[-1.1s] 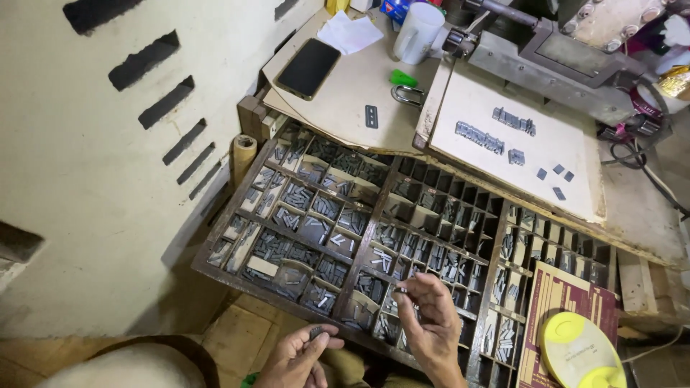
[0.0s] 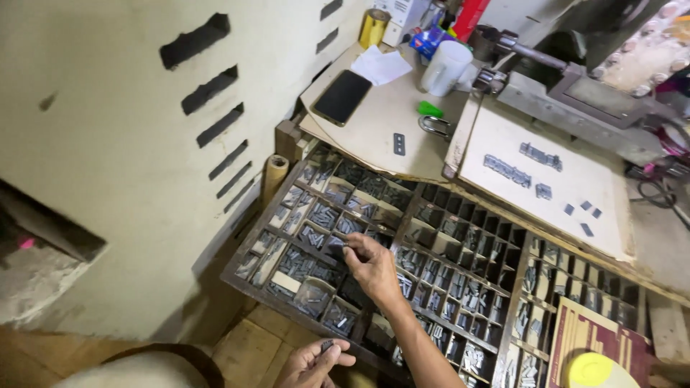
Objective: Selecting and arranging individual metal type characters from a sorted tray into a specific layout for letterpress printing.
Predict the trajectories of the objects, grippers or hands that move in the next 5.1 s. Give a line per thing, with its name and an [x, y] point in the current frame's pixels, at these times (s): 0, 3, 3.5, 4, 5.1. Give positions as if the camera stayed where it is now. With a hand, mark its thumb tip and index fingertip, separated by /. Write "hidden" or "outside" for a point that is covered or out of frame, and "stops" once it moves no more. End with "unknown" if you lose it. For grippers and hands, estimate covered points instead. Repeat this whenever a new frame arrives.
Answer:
small bunch of metal type: [327, 346] hidden hidden [349, 358] [374, 362]
right hand: [346, 249]/[344, 240] [423, 243]/[423, 246] [466, 251]/[463, 246] [420, 235]/[418, 238] [406, 367]/[397, 351]

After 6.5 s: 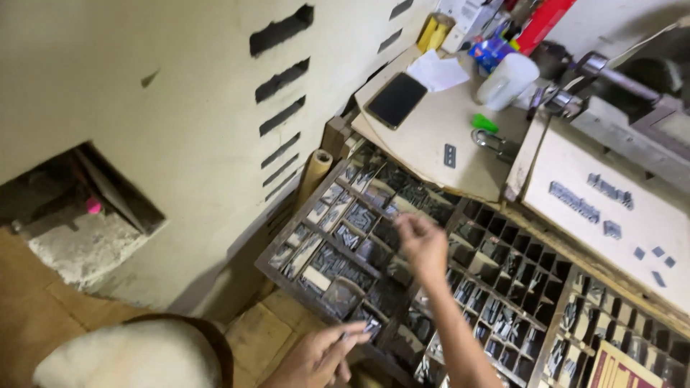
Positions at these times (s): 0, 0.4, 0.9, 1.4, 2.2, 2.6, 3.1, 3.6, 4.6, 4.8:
small bunch of metal type: [345, 336] [368, 331] [377, 353] [371, 355] [362, 358] [375, 380] outside hidden hidden hidden
left hand: [353, 334]/[368, 326] [375, 336]/[389, 314] [376, 356]/[394, 332] unknown
right hand: [398, 224]/[393, 221] [403, 311]/[396, 308] [388, 356]/[380, 350] [367, 186]/[366, 185] outside/[463, 387] outside/[453, 382] outside [409, 367]/[404, 358] [621, 279]/[626, 265] [637, 253]/[636, 240]

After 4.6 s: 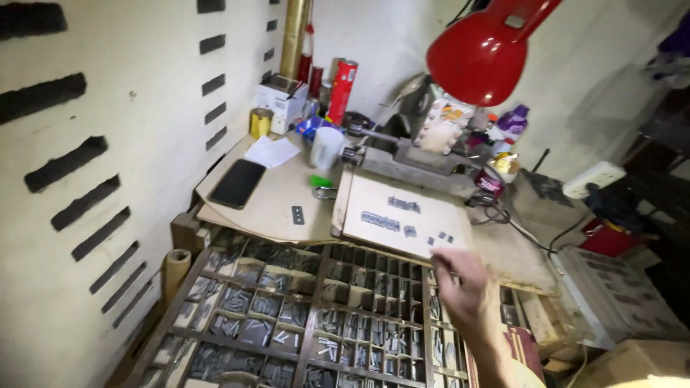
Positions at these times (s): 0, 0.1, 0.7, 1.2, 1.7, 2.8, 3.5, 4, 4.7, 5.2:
short block of metal type: [410, 232] [410, 232] [413, 231] [373, 304] hidden outside outside outside [252, 326] outside
right hand: [430, 264]/[429, 253] [433, 242]/[429, 233] [411, 240]/[408, 229] [373, 307]/[371, 304] outside outside outside outside [265, 327]/[261, 325] outside/[254, 386]

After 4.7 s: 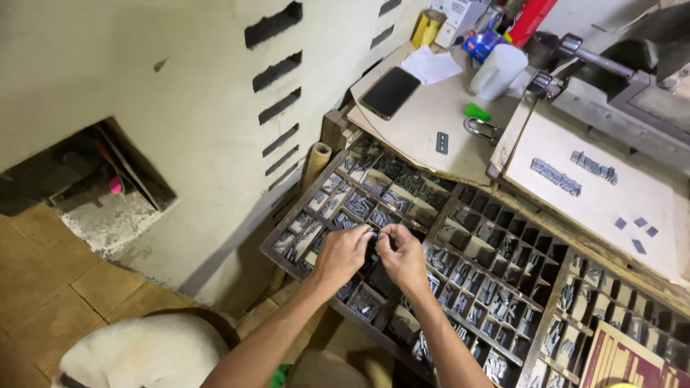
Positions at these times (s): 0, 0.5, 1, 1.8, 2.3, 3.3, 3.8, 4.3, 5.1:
short block of metal type: [372, 233] [326, 274] [360, 315] [383, 334] [363, 330] [392, 341] [403, 351] [403, 354] [392, 356]
left hand: [370, 236]/[371, 232] [331, 281]/[335, 277] [359, 322]/[368, 310] [376, 341]/[384, 332] [366, 338]/[373, 330] [383, 351]/[398, 329] [397, 360]/[414, 336] [400, 365]/[413, 342] [389, 364]/[401, 346]
right hand: [383, 238]/[380, 235] [364, 296]/[365, 282] [406, 341]/[402, 332] [414, 330]/[411, 332] [451, 271]/[471, 246] [495, 339]/[498, 330] [422, 371]/[417, 357] [425, 374]/[423, 360] [514, 340]/[514, 348]

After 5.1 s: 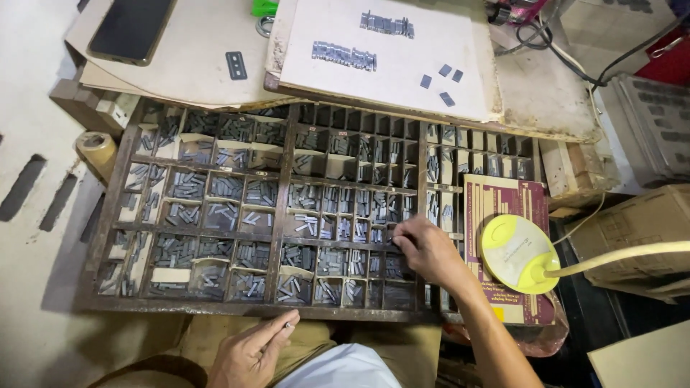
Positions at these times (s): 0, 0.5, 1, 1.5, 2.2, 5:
left hand: [289, 334]/[295, 309] [297, 335]/[303, 311] [300, 330]/[307, 304] [290, 334]/[296, 311] [291, 322]/[291, 294] [182, 15]/outside
right hand: [397, 240]/[399, 247] [399, 240]/[399, 221] [306, 339]/[299, 314] [378, 271]/[372, 270] [295, 327]/[290, 310] unknown

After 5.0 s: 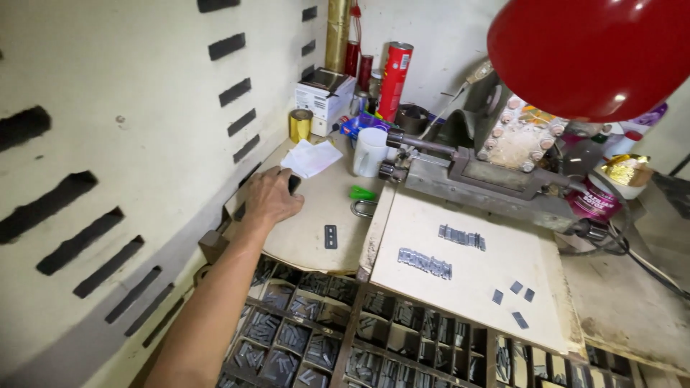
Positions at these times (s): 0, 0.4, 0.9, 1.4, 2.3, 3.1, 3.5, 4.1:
line of metal type: [439, 268] [439, 268] [439, 268] [439, 270] [446, 285] outside outside outside
left hand: [297, 195]/[289, 181] [299, 195]/[291, 175] [289, 371]/[292, 341] outside/[269, 386] outside/[372, 349] outside outside outside

